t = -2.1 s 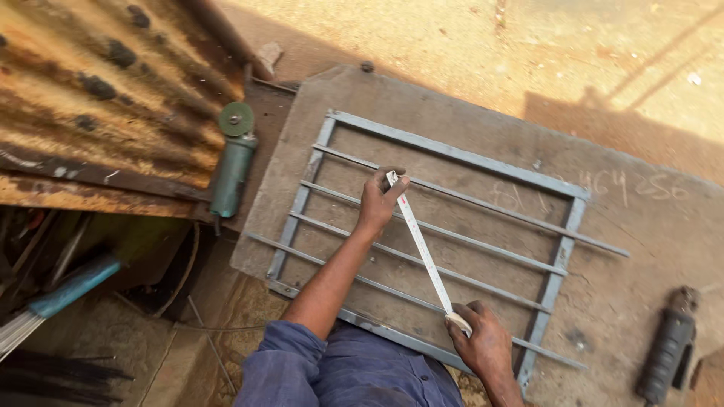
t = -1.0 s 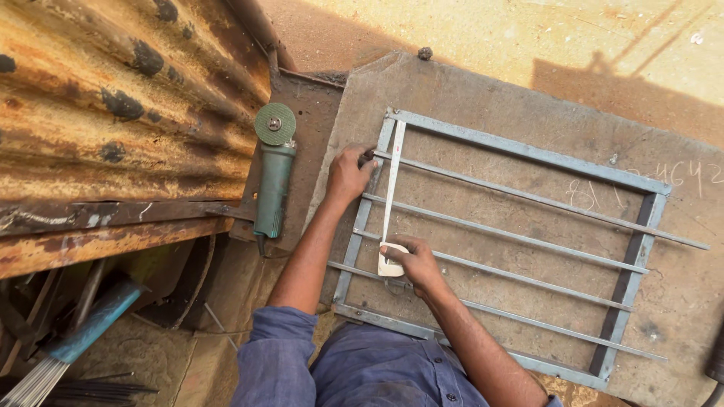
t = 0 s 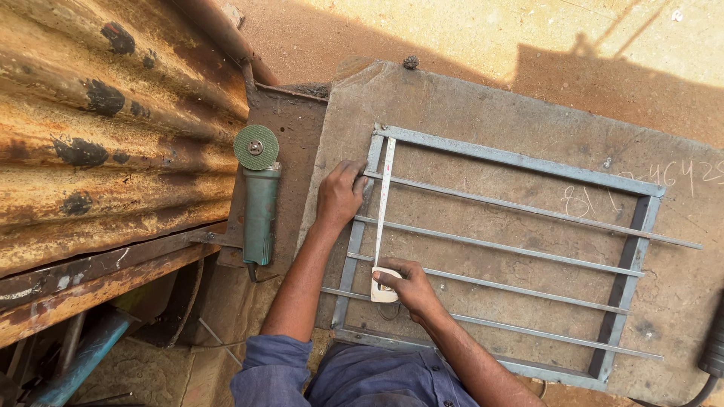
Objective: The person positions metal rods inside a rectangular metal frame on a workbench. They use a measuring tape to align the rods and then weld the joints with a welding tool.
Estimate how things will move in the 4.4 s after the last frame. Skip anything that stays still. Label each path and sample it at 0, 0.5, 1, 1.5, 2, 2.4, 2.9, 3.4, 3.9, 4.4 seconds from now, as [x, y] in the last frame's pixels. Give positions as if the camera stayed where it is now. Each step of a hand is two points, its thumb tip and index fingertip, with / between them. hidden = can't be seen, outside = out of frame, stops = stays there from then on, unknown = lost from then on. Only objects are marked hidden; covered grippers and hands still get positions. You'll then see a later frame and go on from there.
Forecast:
white tape measure: [386, 285] [372, 330] [369, 330] [364, 327] [365, 335] [378, 370] [368, 370] [367, 368] [368, 402] [358, 402]
left hand: [365, 180]/[363, 161] [351, 212]/[348, 194] [358, 230]/[359, 215] [356, 224]/[357, 214] [354, 224]/[353, 212] [350, 231]/[349, 207] [351, 277]/[350, 259] [350, 266]/[350, 256] [338, 275]/[339, 256] [345, 303]/[344, 292]
right hand: [376, 277]/[374, 266] [362, 324]/[362, 313] [360, 324]/[360, 310] [356, 321]/[356, 308] [356, 330]/[358, 315] [369, 367]/[371, 348] [361, 365]/[360, 348] [358, 363]/[358, 347] [360, 398]/[360, 378] [350, 399]/[351, 380]

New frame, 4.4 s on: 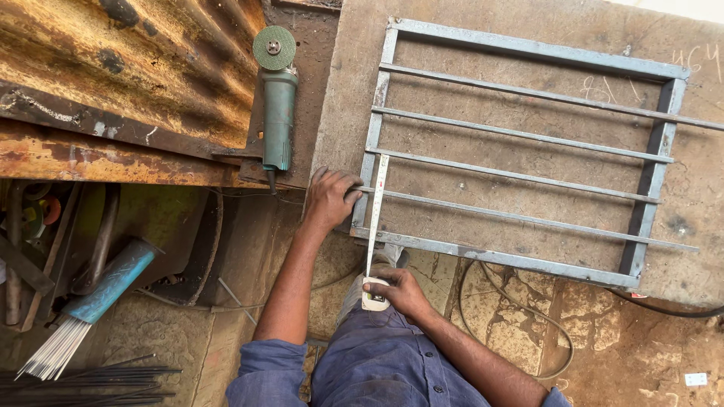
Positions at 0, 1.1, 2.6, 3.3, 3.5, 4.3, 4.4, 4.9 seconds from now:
white tape measure: [374, 294] [367, 326] [538, 366] [576, 357] [588, 356] [596, 356] [603, 353] [597, 318]
long metal rod: [515, 217] [505, 213] [508, 215] [505, 220] [503, 219] [490, 212] stops
left hand: [361, 195]/[359, 184] [357, 191]/[355, 184] [424, 233]/[421, 209] [570, 249]/[587, 218] [577, 238]/[583, 223] [594, 237]/[597, 216] [603, 228]/[610, 203] [575, 191]/[579, 179]
right hand: [367, 288]/[367, 278] [358, 322]/[360, 306] [529, 360]/[538, 351] [572, 356]/[573, 344] [588, 356]/[587, 341] [594, 353]/[593, 340] [600, 350]/[601, 339] [598, 320]/[597, 308]

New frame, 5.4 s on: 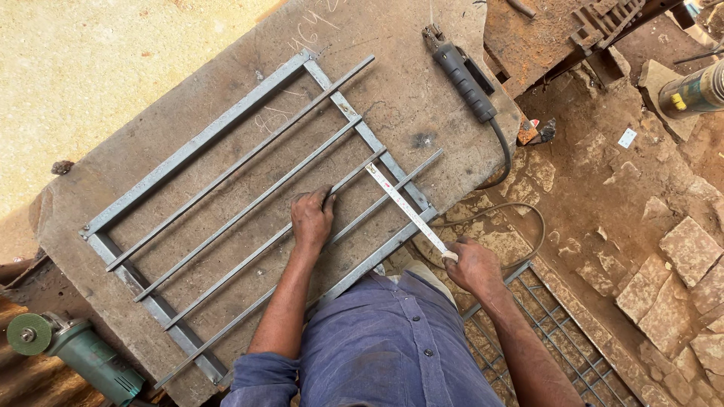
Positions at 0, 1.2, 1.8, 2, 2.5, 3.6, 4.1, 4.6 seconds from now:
white tape measure: [452, 258] [433, 226] [433, 226] [434, 224] [434, 223] [411, 189] [409, 181] [381, 152]
long metal rod: [241, 163] [241, 163] [241, 163] [241, 163] [241, 163] [232, 159] [228, 158] [222, 155]
left hand: [333, 197]/[329, 188] [303, 174]/[295, 167] [303, 174]/[296, 168] [304, 173]/[297, 167] [306, 171]/[288, 158] [281, 137]/[274, 133] [281, 134]/[274, 132] [277, 131]/[275, 133]
right hand: [447, 262]/[448, 247] [429, 233]/[430, 217] [429, 232]/[430, 218] [428, 232]/[430, 217] [426, 230]/[429, 214] [405, 197]/[410, 183] [402, 189]/[406, 174] [377, 159]/[382, 147]

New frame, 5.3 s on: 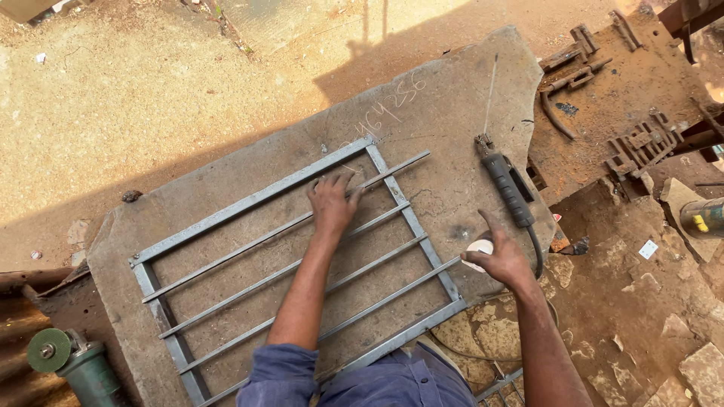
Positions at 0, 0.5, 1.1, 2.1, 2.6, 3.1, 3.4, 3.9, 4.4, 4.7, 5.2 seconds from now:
white tape measure: [478, 253] [517, 255] [462, 207] hidden hidden hidden hidden hidden hidden [471, 186] [471, 186]
black welding electrode holder: [506, 184] [506, 184] [506, 184] hidden hidden hidden hidden [379, 314] [459, 296] [507, 317] [217, 288]
long metal rod: [286, 226] outside stops
left hand: [364, 192]/[351, 175] [386, 176]/[381, 167] [389, 183]/[375, 162] outside outside outside outside outside outside outside outside
right hand: [465, 252]/[482, 211] [515, 242]/[516, 227] [463, 205]/[462, 190] unknown

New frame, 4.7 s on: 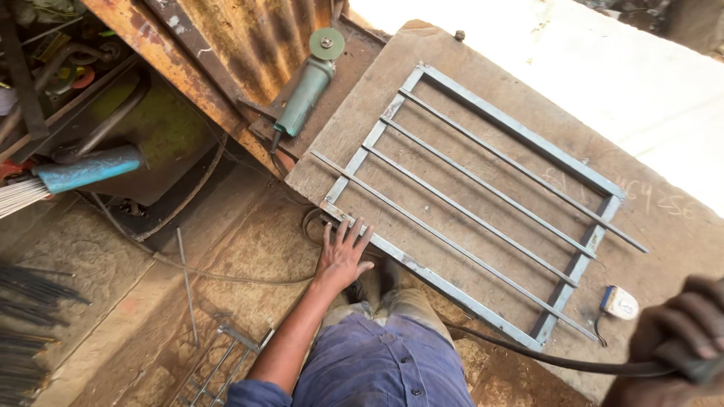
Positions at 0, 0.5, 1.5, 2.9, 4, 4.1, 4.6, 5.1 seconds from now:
black welding electrode holder: [699, 350] [536, 138] [468, 161] [461, 153] [437, 109] [435, 112] [479, 168] [437, 101]
left hand: [371, 265]/[369, 227] [387, 245]/[373, 223] [473, 170]/[476, 135] [474, 168]/[473, 135] [482, 167]/[480, 132] [482, 166]/[481, 133] [475, 162]/[480, 133] [490, 172]/[481, 131]
right hand: [719, 323]/[714, 321] [530, 165]/[551, 110] [471, 197]/[467, 144] [464, 194]/[466, 143] [435, 129]/[433, 85] [437, 133]/[438, 96] [477, 173]/[482, 146] [437, 108]/[459, 77]

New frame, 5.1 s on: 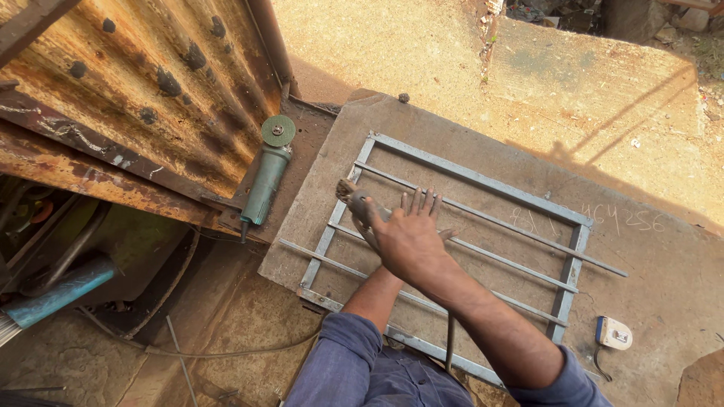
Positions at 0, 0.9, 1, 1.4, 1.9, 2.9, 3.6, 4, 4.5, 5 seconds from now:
black welding electrode holder: [364, 211] [375, 256] [374, 257] [410, 246] [409, 243] [406, 240] [403, 241] [502, 300] [559, 380] [551, 366]
right hand: [370, 209]/[384, 179] [394, 277]/[382, 243] [393, 282]/[384, 244] [417, 273]/[420, 232] [417, 271]/[418, 230] [414, 267]/[414, 226] [410, 268]/[409, 230] [492, 324]/[523, 287] [539, 394]/[586, 377] [535, 377]/[576, 365]

